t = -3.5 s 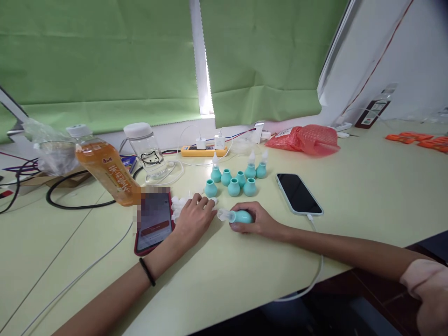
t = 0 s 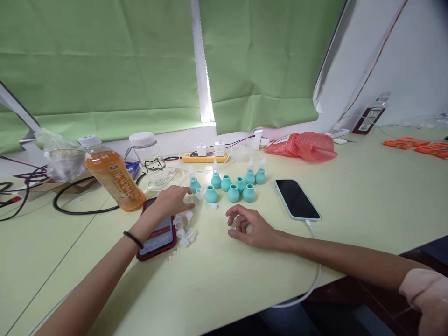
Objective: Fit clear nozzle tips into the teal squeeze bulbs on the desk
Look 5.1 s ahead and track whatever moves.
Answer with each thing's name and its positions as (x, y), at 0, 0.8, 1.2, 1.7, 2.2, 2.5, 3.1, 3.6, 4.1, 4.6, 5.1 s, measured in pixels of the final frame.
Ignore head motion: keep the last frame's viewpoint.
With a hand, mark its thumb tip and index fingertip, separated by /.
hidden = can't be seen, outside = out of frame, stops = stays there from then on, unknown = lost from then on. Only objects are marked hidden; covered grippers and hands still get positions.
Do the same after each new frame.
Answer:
clear nozzle tube: hidden (223, 221) (228, 221) (228, 222) (227, 220) (229, 225) (232, 228) (232, 230) (231, 228) (228, 231) (231, 232)
left hand: (194, 205)/(192, 195) (232, 224)/(228, 217) (204, 205)/(203, 204) (213, 206)/(207, 210) (220, 214)/(221, 215) (225, 228)/(230, 223) (223, 232)/(230, 224) (228, 236)/(230, 228) (228, 236)/(234, 224) (231, 238)/(235, 223) (232, 238)/(230, 226)
right hand: (231, 234)/(228, 219) (229, 233)/(223, 216) (230, 226)/(227, 221) (231, 227)/(227, 222) (231, 218)/(230, 227) (231, 220)/(234, 235) (231, 218)/(235, 239) (230, 219)/(238, 242) (230, 219)/(236, 240) (231, 227)/(235, 240) (231, 225)/(234, 240)

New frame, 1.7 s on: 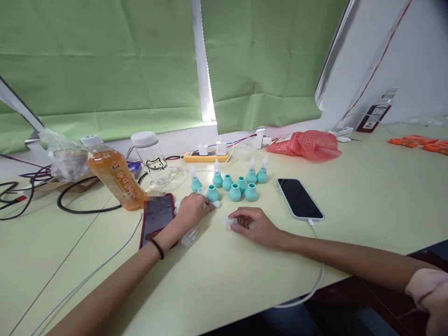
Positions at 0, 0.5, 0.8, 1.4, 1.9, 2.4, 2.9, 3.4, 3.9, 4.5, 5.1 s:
teal squeeze bulb: (251, 192) (251, 192) (251, 192) (251, 192) (251, 192) (251, 192) (251, 192) (251, 192) (251, 192) (252, 198) (247, 223)
clear nozzle tube: (230, 221) (229, 219) (231, 224) (234, 227) (234, 229) (233, 228) (230, 230) (233, 232) (224, 226) (219, 217) (227, 223)
left hand: (215, 205)/(209, 209) (222, 213)/(223, 214) (227, 227)/(232, 222) (225, 231)/(232, 223) (230, 235)/(232, 227) (230, 235)/(236, 223) (233, 237)/(237, 222) (234, 237)/(232, 225) (227, 231)/(225, 224) (222, 223)/(222, 211) (230, 229)/(230, 220)
right hand: (233, 226)/(229, 221) (233, 218)/(231, 226) (233, 219)/(236, 234) (233, 217)/(237, 238) (232, 218)/(241, 241) (232, 218)/(238, 239) (233, 227)/(237, 239) (233, 224)/(236, 239) (241, 208)/(240, 201) (249, 202)/(255, 198) (241, 228)/(242, 222)

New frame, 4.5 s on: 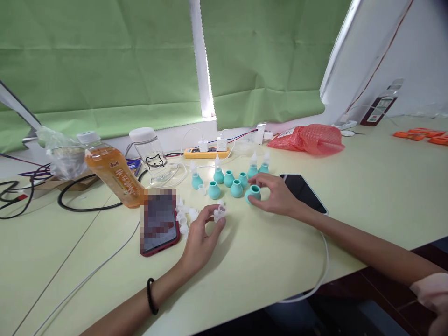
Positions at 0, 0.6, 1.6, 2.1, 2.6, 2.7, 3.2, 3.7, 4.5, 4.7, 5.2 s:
teal squeeze bulb: (253, 194) (249, 219) (248, 228) (251, 231) (251, 230) (251, 229) (250, 225) (253, 207) (252, 220) stops
clear nozzle tube: (220, 214) (229, 220) (231, 232) (236, 239) (238, 239) (236, 238) (230, 224) (235, 204) (232, 224) (232, 226) (233, 229)
translucent white nozzle tip: (221, 203) (221, 203) (221, 203) (221, 203) (221, 203) (221, 203) (221, 203) (218, 208) (222, 225) (223, 227) (224, 231)
left hand: (223, 220)/(223, 208) (232, 226)/(231, 217) (235, 239)/(236, 230) (237, 245)/(240, 237) (238, 246)/(239, 236) (238, 245)/(240, 235) (222, 215)/(227, 202) (220, 212)/(219, 208) (225, 231)/(229, 221) (227, 233)/(231, 223) (228, 237)/(234, 225)
right hand: (251, 198)/(256, 194) (243, 225)/(243, 219) (246, 240)/(243, 233) (248, 249)/(245, 240) (243, 251)/(241, 240) (240, 245)/(242, 239) (236, 228)/(237, 229) (240, 209)/(241, 209) (237, 230)/(235, 223) (237, 232)/(235, 225) (237, 236)/(234, 228)

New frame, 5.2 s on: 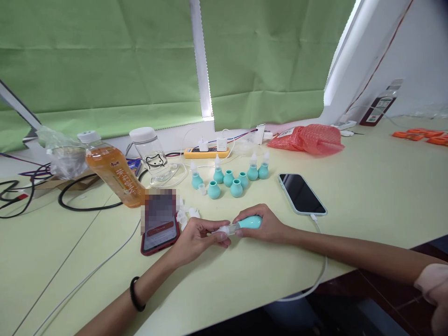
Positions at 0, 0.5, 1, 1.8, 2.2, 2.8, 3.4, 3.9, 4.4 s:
teal squeeze bulb: (251, 222) (249, 219) (248, 201) (253, 190) stops
clear nozzle tube: (233, 228) (229, 220) (243, 195) (255, 180) stops
clear nozzle tube: hidden hidden hidden hidden (190, 232) (224, 224) (225, 224) (224, 224) (224, 220)
translucent white nozzle tip: (223, 230) (217, 220) (241, 191) (256, 174) stops
left hand: (227, 236)/(234, 224) (226, 224)/(226, 213) (204, 206)/(210, 197) (182, 204)/(188, 202) (185, 207)/(187, 206) (201, 214)/(198, 214) (200, 222)/(204, 219) (207, 220)/(208, 227) (217, 222)/(217, 221)
right hand: (236, 235)/(233, 227) (235, 226)/(231, 219) (246, 204)/(241, 184) (252, 183)/(261, 161) (206, 244)/(192, 233) (225, 228)/(219, 223) (226, 230)/(219, 223) (226, 229)/(221, 223) (225, 228)/(221, 220)

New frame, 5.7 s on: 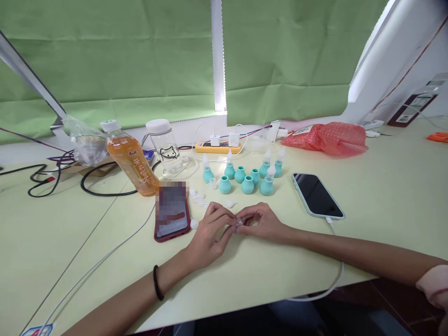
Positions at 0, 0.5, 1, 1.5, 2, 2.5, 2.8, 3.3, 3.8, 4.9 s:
teal squeeze bulb: (247, 185) (247, 185) (247, 185) (244, 207) (247, 217) (244, 217) (252, 213) (250, 220) stops
clear nozzle tube: (239, 223) (233, 222) (224, 214) (222, 210) (220, 208) (226, 211) (231, 215) (230, 217) (231, 219) (233, 220)
left hand: (235, 226)/(241, 228) (241, 224)/(240, 229) (232, 217)/(230, 219) (229, 214)/(227, 202) (224, 215)/(220, 222) (229, 216)/(223, 212) (228, 211)/(231, 211) (231, 215)/(230, 210) (235, 224)/(232, 219) (237, 224)/(235, 221)
right hand: (236, 231)/(233, 224) (239, 229)/(233, 221) (248, 189)/(249, 174) (246, 217)/(247, 207) (242, 223)/(240, 210) (239, 225)/(235, 213) (241, 221)/(240, 209) (239, 226)/(239, 213) (237, 230)/(241, 217) (243, 228)/(240, 222)

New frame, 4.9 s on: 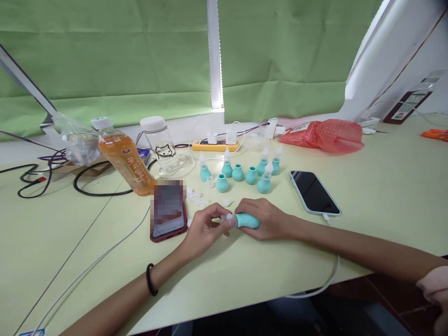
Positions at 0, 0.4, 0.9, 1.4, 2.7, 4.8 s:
teal squeeze bulb: (248, 221) (246, 224) (248, 206) (249, 212) (251, 188) (239, 185)
clear nozzle tube: (230, 219) (229, 224) (237, 201) (231, 209) (235, 185) (239, 175)
translucent white nozzle tip: (227, 203) (227, 203) (227, 203) (219, 210) (226, 183) (239, 169)
left hand: (234, 224)/(232, 220) (237, 232)/(234, 227) (219, 210)/(223, 199) (225, 214)/(226, 204) (212, 194)/(214, 178) unknown
right hand: (241, 227)/(237, 221) (238, 235)/(239, 230) (236, 208)/(238, 209) (239, 217)/(235, 209) (240, 193)/(237, 186) unknown

